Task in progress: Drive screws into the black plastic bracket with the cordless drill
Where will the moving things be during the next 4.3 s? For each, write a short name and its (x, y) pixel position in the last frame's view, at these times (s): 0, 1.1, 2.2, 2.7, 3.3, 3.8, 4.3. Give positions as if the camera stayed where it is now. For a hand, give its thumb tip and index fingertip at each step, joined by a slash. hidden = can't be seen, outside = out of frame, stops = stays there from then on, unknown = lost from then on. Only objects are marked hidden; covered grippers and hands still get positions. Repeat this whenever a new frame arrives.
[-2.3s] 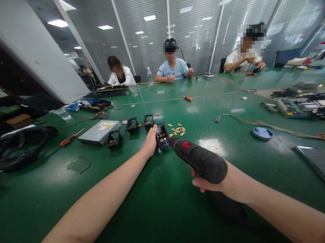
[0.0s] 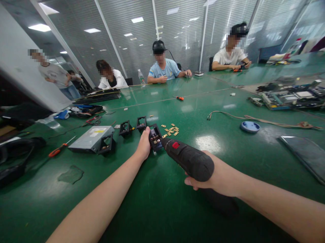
left hand: (149, 126)/(153, 131) (148, 126)/(153, 132) (156, 136)/(154, 132) stops

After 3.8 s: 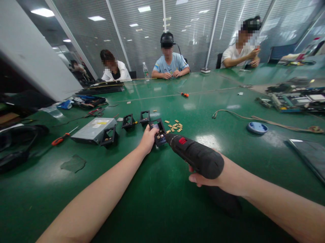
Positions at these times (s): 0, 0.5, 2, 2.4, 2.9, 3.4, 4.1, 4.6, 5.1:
right hand: (187, 182)/(193, 174) (188, 183)/(194, 172) (188, 183)/(193, 171) (190, 189)/(193, 178) (192, 192)/(189, 171) (191, 194)/(191, 174) (191, 191)/(185, 169) (190, 192)/(187, 173) (190, 191)/(191, 178)

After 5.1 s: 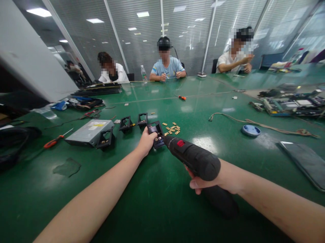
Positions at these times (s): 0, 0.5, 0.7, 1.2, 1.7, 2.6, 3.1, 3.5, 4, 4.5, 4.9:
right hand: (187, 193)/(189, 181) (187, 193)/(193, 184) (188, 193)/(192, 182) (187, 192)/(191, 180) (186, 191)/(189, 176) (181, 191)/(184, 177) (179, 197)/(188, 185) (180, 196)/(189, 186) (181, 194)/(189, 186) stops

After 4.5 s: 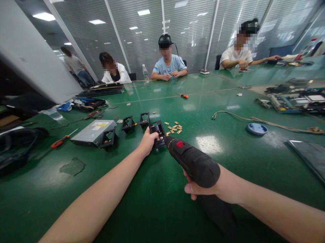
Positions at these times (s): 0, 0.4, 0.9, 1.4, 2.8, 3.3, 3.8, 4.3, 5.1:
right hand: (183, 194)/(192, 186) (183, 194)/(191, 188) (183, 195)/(191, 186) (182, 196)/(193, 187) (181, 197)/(179, 182) (182, 198)/(182, 185) (183, 194)/(191, 185) stops

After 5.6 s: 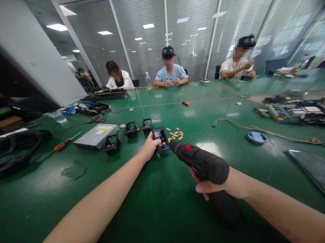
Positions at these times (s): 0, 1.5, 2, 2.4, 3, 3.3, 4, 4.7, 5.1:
right hand: (193, 194)/(191, 179) (193, 197)/(192, 179) (193, 198)/(195, 182) (193, 198)/(196, 185) (192, 198)/(197, 187) (192, 199)/(196, 188) (191, 200)/(197, 189) stops

